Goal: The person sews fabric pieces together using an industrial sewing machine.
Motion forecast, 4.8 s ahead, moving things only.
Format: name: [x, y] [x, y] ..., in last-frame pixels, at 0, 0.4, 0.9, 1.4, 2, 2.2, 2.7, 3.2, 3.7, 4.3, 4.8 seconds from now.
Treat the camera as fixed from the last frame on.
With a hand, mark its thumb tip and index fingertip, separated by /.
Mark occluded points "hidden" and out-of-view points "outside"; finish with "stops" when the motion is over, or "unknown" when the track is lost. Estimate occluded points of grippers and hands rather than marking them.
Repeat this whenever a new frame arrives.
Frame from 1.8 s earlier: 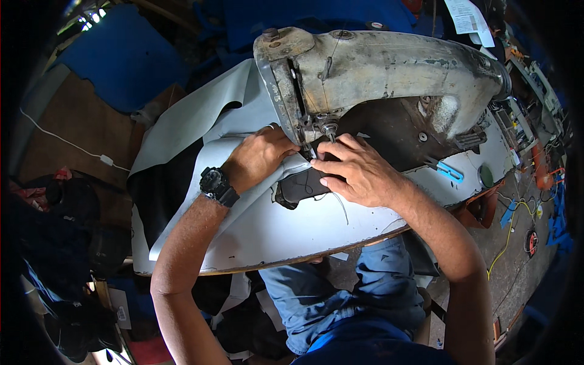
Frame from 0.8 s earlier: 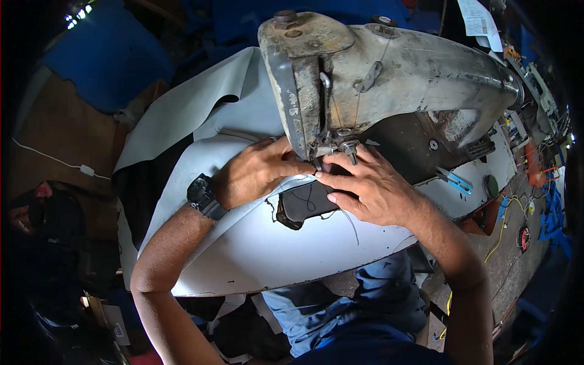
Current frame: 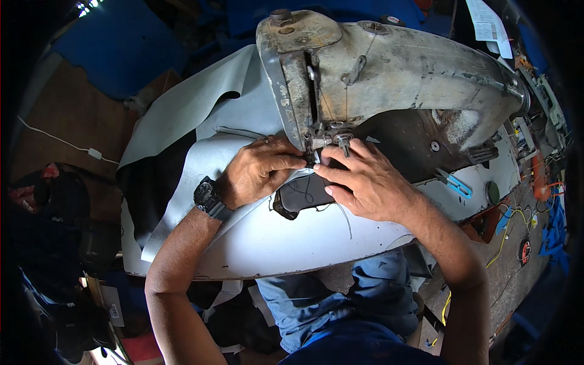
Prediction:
light grey and black vinyl fabric cover: [201, 159] [202, 160] [195, 176] [196, 171] [194, 174] [190, 177] [201, 168] [201, 172] [195, 183] [192, 197] [197, 199]
sewing machine handwheel: [522, 97] [522, 97] [522, 97] [522, 97] [522, 97] [522, 97] [522, 97] [526, 96] [518, 91] [510, 94] [516, 99]
left hand: [286, 168]/[303, 164] [284, 168]/[303, 161] [283, 168]/[297, 155] [288, 156]/[299, 141] [300, 160]/[307, 154] [300, 156]/[308, 152] [295, 162]/[311, 159] [292, 162]/[308, 161] stops
right hand: [330, 191]/[324, 170] [329, 188]/[322, 167] [323, 183]/[319, 160] [327, 186]/[322, 161] [321, 179]/[315, 163] [309, 182]/[308, 170] [313, 229]/[318, 224] [514, 71]/[510, 68] [517, 71]/[510, 69] [520, 87]/[514, 82] [522, 103]/[516, 95]

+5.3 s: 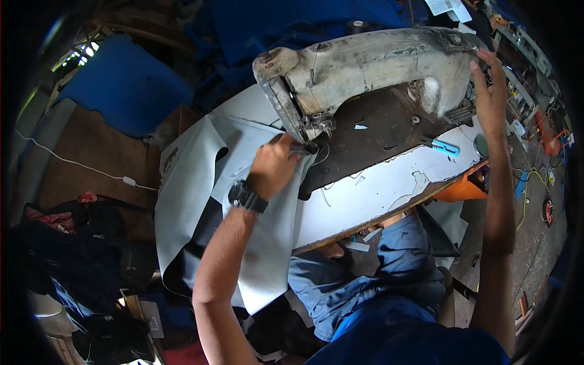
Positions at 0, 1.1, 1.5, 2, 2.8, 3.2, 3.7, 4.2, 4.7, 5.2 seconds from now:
left hand: [298, 155]/[295, 143] [303, 156]/[305, 147] [299, 156]/[304, 151] [295, 162]/[308, 156] [294, 171]/[306, 164] [299, 173]/[308, 161] [297, 178]/[309, 168] [301, 176]/[309, 167] [298, 175]/[308, 166] [299, 172]/[309, 162]
right hand: [475, 63]/[480, 51] [308, 191]/[305, 180] [317, 197]/[315, 189] [326, 196]/[320, 190] [332, 193]/[325, 190] [333, 195]/[328, 190] [332, 196]/[327, 192] [333, 192]/[329, 190] [333, 191]/[328, 188] [334, 184]/[331, 183]

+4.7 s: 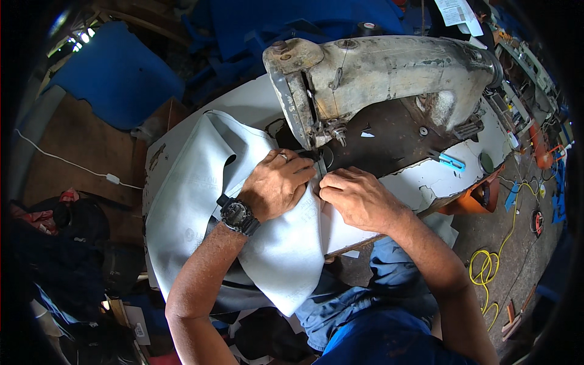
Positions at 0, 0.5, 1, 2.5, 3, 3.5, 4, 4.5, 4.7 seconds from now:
light grey and black vinyl fabric cover: [228, 203] [229, 204] [230, 208] [224, 223] [210, 247] [215, 257] [218, 258] [214, 268] [213, 268]
blue thread snips: [450, 162] [450, 162] [450, 162] [450, 162] [450, 162] [450, 162] [447, 157] [322, 220] [296, 220]
sewing machine handwheel: [496, 72] [496, 72] [496, 72] [496, 72] [485, 63] [493, 70] [499, 74] stops
left hand: [298, 181]/[310, 171] [300, 178]/[311, 167] [297, 168]/[306, 156] [281, 180]/[275, 155] [257, 210]/[249, 186] [262, 232]/[255, 209] [259, 219]/[252, 199] [247, 222]/[242, 213] [249, 221]/[244, 212]
right hand: [336, 200]/[331, 198] [338, 193]/[334, 192] [336, 185]/[329, 181] [466, 13]/[470, 22] [482, 44]/[472, 43] [488, 47]/[479, 45] [453, 158]/[445, 146] [322, 220]/[323, 205] [302, 223]/[306, 212]

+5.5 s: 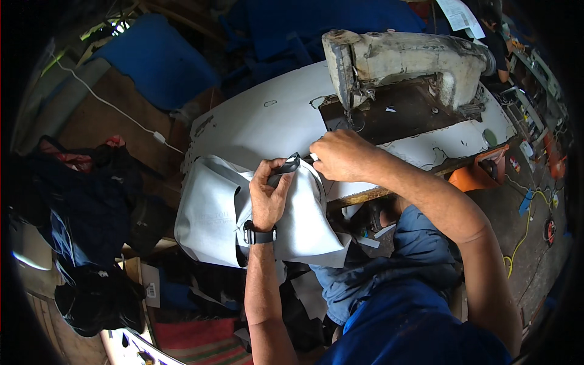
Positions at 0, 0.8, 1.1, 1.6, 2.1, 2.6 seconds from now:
light grey and black vinyl fabric cover: [254, 212] [268, 206] [273, 207] [280, 202] [293, 191] [272, 162]
blue thread snips: [313, 158] [458, 128] stops
left hand: [290, 172]/[287, 164] [308, 172]/[301, 148] [211, 258]/[187, 262] [209, 242]/[197, 239] [170, 88]/[163, 83] [257, 139]/[250, 128]
right hand: [317, 164]/[326, 159] [342, 195]/[336, 186] [314, 193]/[306, 179] [313, 191]/[314, 188] [390, 237]/[389, 231] [370, 209]/[365, 204]

